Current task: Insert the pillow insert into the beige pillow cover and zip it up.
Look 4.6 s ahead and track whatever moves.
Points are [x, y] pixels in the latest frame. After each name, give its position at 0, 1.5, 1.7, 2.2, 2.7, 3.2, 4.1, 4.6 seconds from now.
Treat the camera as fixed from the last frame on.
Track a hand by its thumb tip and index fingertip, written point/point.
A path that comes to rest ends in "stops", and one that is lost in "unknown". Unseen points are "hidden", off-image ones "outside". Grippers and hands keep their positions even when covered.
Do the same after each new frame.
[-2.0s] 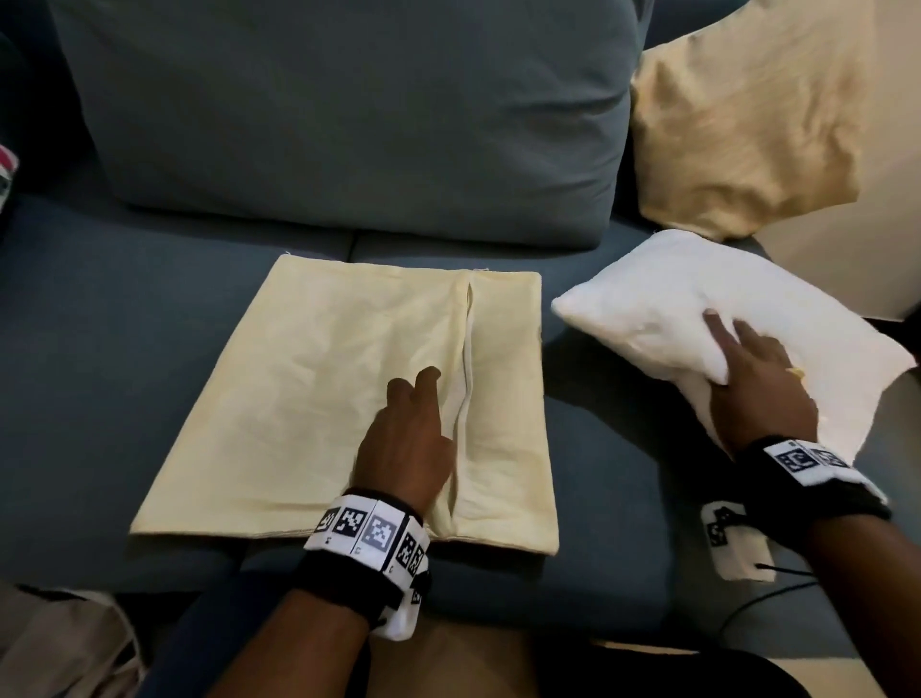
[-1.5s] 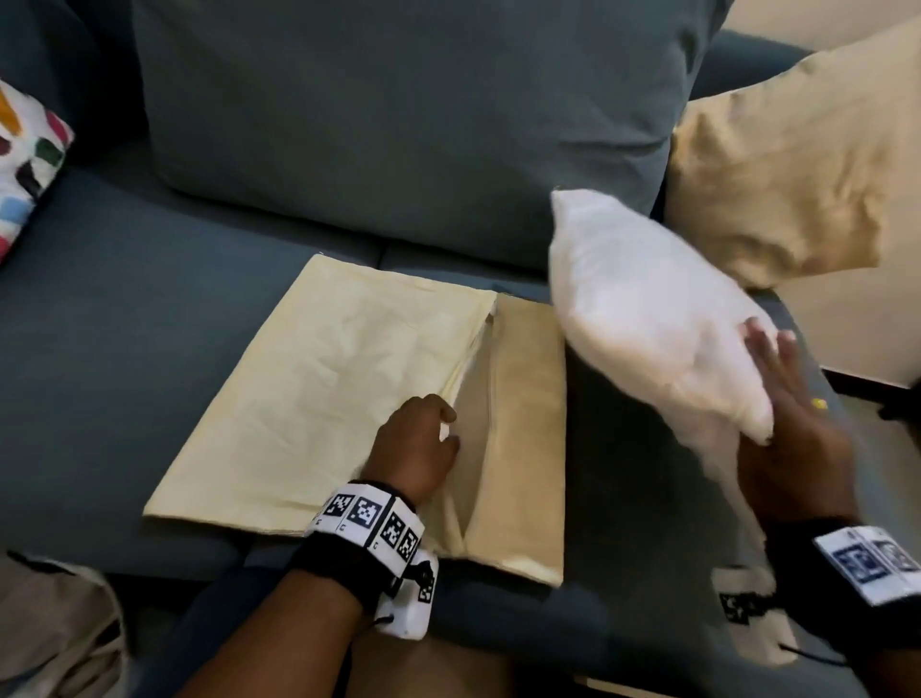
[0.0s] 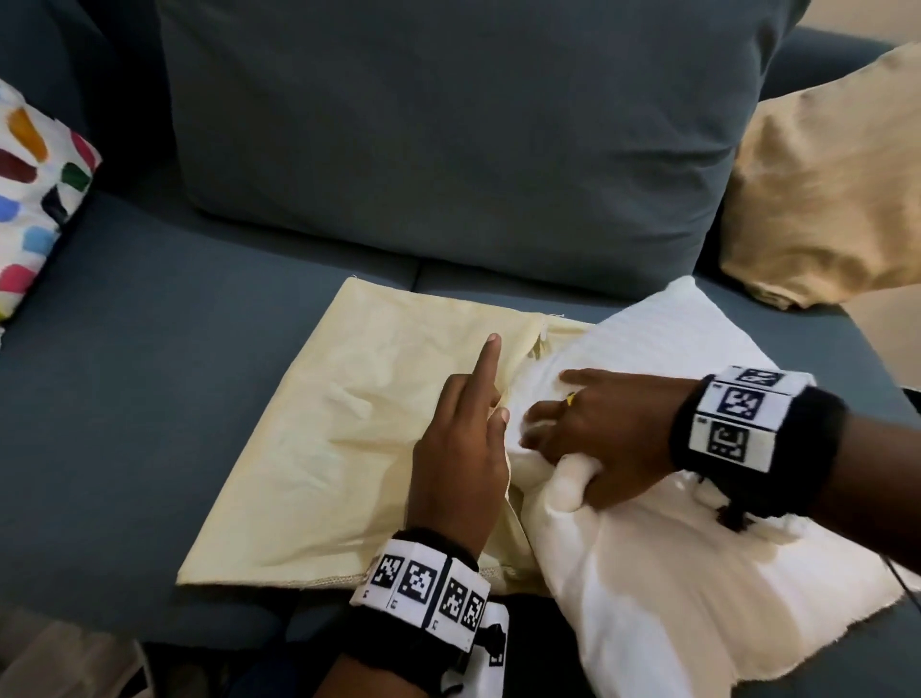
beige pillow cover: [400, 439] [443, 440] [426, 428] [421, 437] [457, 448] [443, 451] [402, 418] [500, 361]
white pillow insert: [684, 496] [673, 478] [666, 466] [701, 507] [730, 525] [698, 486] [609, 501] [693, 625]
left hand: [498, 414]/[494, 335] [574, 485]/[519, 524] [551, 395]/[525, 417] [544, 324]/[549, 330] [570, 514]/[553, 493] [568, 619]/[553, 639] [553, 344]/[542, 328] [731, 361]/[729, 363]
right hand: [587, 501]/[544, 469] [598, 367]/[584, 333] [605, 405]/[585, 306] [621, 419]/[564, 372] [603, 505]/[588, 391] [576, 549]/[542, 470] [577, 406]/[598, 379] [654, 446]/[648, 460]

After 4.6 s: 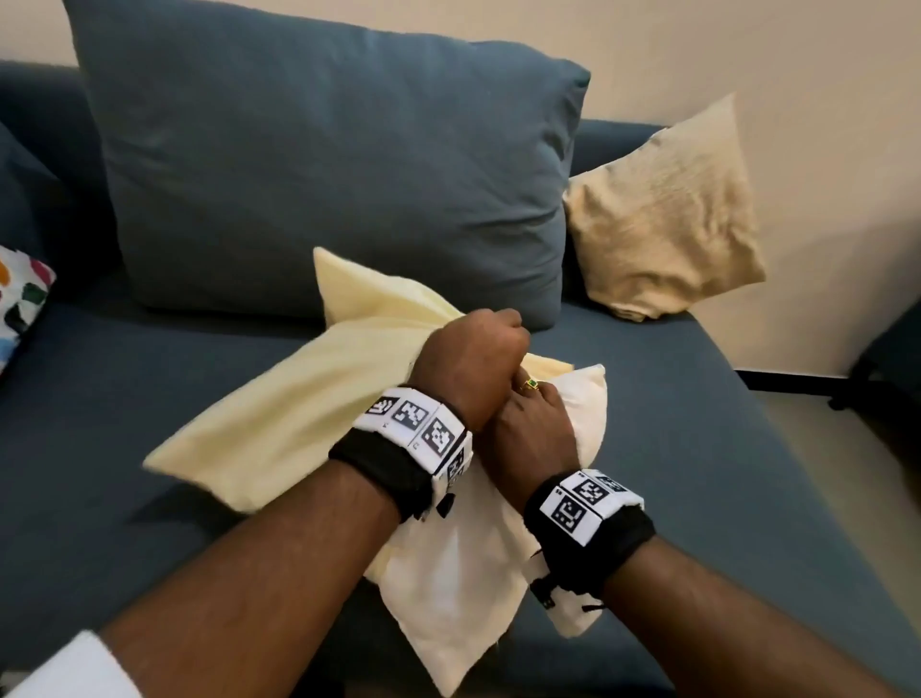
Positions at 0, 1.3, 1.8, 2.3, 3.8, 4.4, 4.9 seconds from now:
beige pillow cover: [360, 381] [414, 399] [408, 407] [403, 401] [392, 447] [404, 435] [414, 440]
white pillow insert: [475, 525] [473, 477] [455, 471] [483, 422] [388, 495] [408, 504] [421, 506]
left hand: [507, 357]/[511, 359] [414, 584]/[424, 566] [408, 568]/[392, 565] [366, 571]/[366, 588] [526, 619]/[530, 611] [521, 558]/[497, 530] [501, 572]/[467, 556]
right hand: [478, 425]/[481, 439] [498, 476]/[465, 415] [469, 523]/[430, 442] [416, 471]/[393, 432] [474, 469]/[433, 406] [513, 513]/[556, 507] [519, 508]/[541, 484]

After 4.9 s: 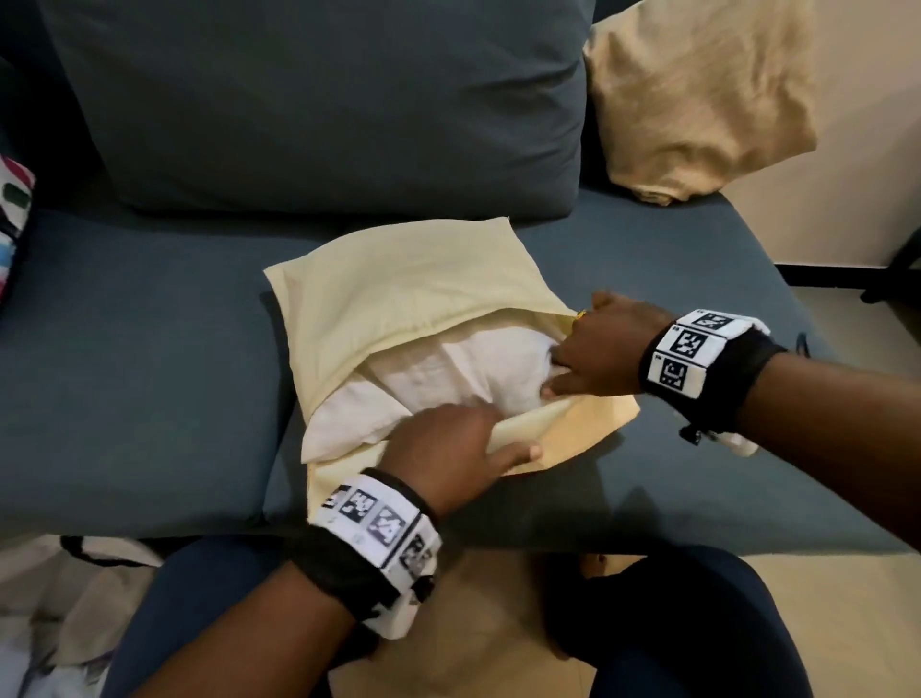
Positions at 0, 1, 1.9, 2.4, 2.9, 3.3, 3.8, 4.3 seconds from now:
beige pillow cover: [429, 324] [423, 328] [438, 349] [449, 352] [459, 351] [468, 343] stops
white pillow insert: [439, 377] [314, 432] [406, 418] [463, 389] [463, 389] [463, 389] [463, 389] hidden
left hand: [519, 441]/[486, 430] [321, 484]/[315, 456] [301, 458]/[342, 426] [297, 399]/[315, 388] [585, 400]/[578, 384] [575, 367]/[559, 363] [551, 356]/[544, 364] [364, 375]/[373, 371]
right hand: [537, 385]/[559, 365] [365, 430]/[312, 392] [504, 437]/[482, 418] [623, 364]/[600, 363] [580, 401]/[575, 394] [577, 386]/[579, 386] [577, 371]/[579, 387] [580, 368]/[592, 360]

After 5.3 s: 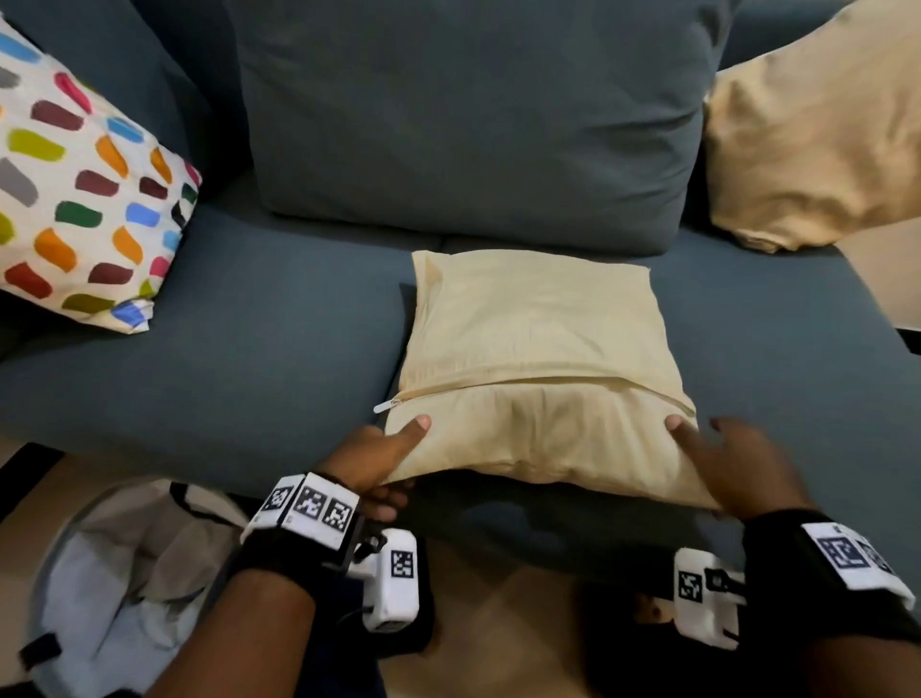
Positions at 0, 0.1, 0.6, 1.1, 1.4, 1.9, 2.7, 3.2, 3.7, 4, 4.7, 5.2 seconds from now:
beige pillow cover: [540, 367] [541, 372] [541, 370] [629, 322] [598, 313] [594, 327] [580, 356] [583, 361] [575, 367] [582, 365] [582, 363] [578, 379]
left hand: [427, 419]/[412, 463] [421, 437]/[417, 475] [394, 439]/[398, 452] [357, 148]/[402, 160] [497, 304]/[457, 305] [470, 367]/[464, 363] [558, 436]/[562, 306] [561, 396]/[555, 329] [542, 466]/[548, 338] [507, 488]/[529, 356] [441, 367]/[490, 300] [575, 334]/[559, 289]
right hand: [666, 422]/[694, 441] [669, 445]/[695, 472] [715, 454]/[721, 430] outside [685, 317]/[733, 281] [680, 382]/[698, 376] [587, 442]/[629, 322] [609, 368]/[627, 349] [583, 477]/[598, 348] [623, 500]/[634, 368] [682, 393]/[683, 297] [620, 370]/[627, 291]

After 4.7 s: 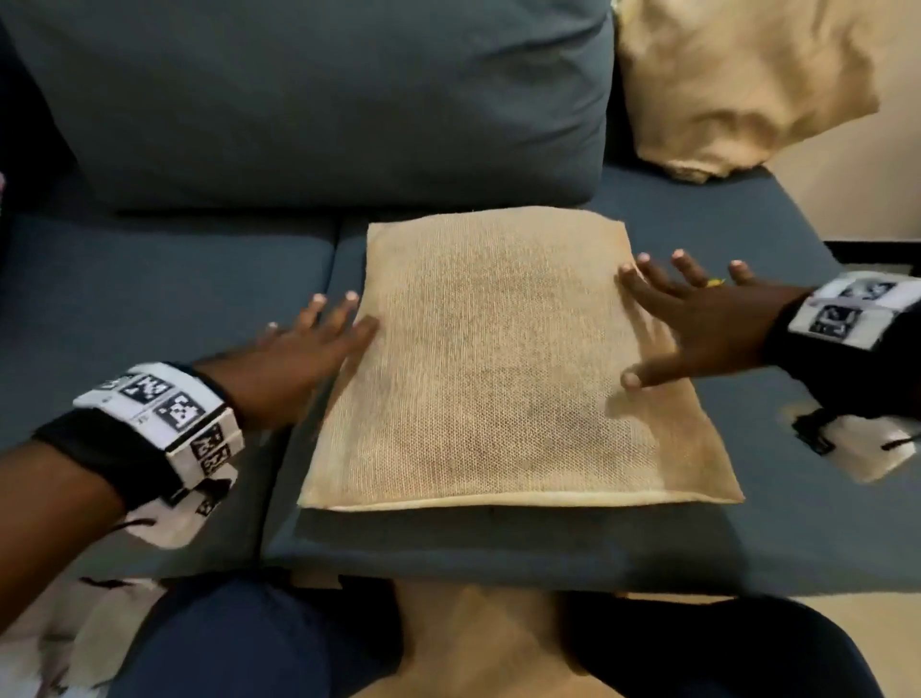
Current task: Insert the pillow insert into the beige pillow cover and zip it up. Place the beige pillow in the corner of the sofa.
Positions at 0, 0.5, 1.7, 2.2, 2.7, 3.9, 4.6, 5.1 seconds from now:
colorful patterned pillow: outside outside outside outside outside outside outside [862, 136]
left hand: [338, 387]/[384, 295] [496, 316]/[476, 262] [401, 255]/[390, 249] [475, 451]/[466, 316] [274, 479]/[295, 363] outside outside [807, 246]/[796, 202]
right hand: [619, 383]/[610, 258] [551, 353]/[551, 254] [578, 250]/[600, 253] [550, 462]/[552, 307] [589, 366]/[575, 355] outside [235, 314]/[356, 114] outside

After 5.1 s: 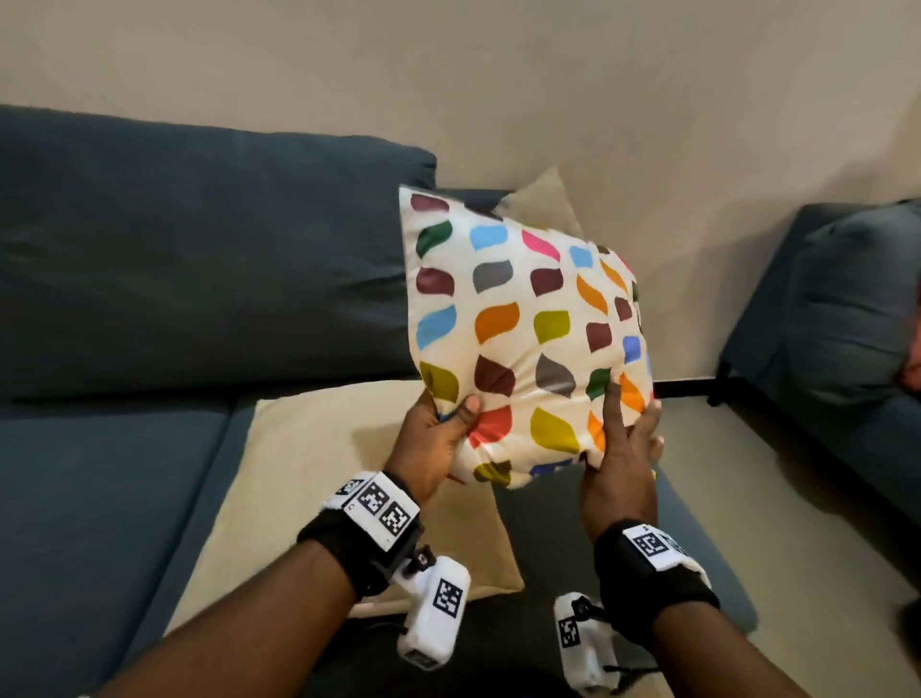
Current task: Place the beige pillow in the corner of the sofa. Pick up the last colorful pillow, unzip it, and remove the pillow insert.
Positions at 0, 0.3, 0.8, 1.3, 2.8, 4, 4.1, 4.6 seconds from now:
beige pillow cover: [334, 482] [334, 482] [334, 482] [336, 494] outside outside outside hidden
colorful patterned pillow: [525, 338] [564, 449] stops
left hand: [478, 398]/[477, 376] [497, 485]/[488, 466] [338, 481]/[323, 458] [278, 469]/[244, 490] outside outside outside [467, 488]/[456, 463]
right hand: [595, 461]/[612, 383] [590, 517]/[598, 459] [446, 480]/[437, 458] [388, 516]/[410, 434] outside outside outside [474, 469]/[481, 436]

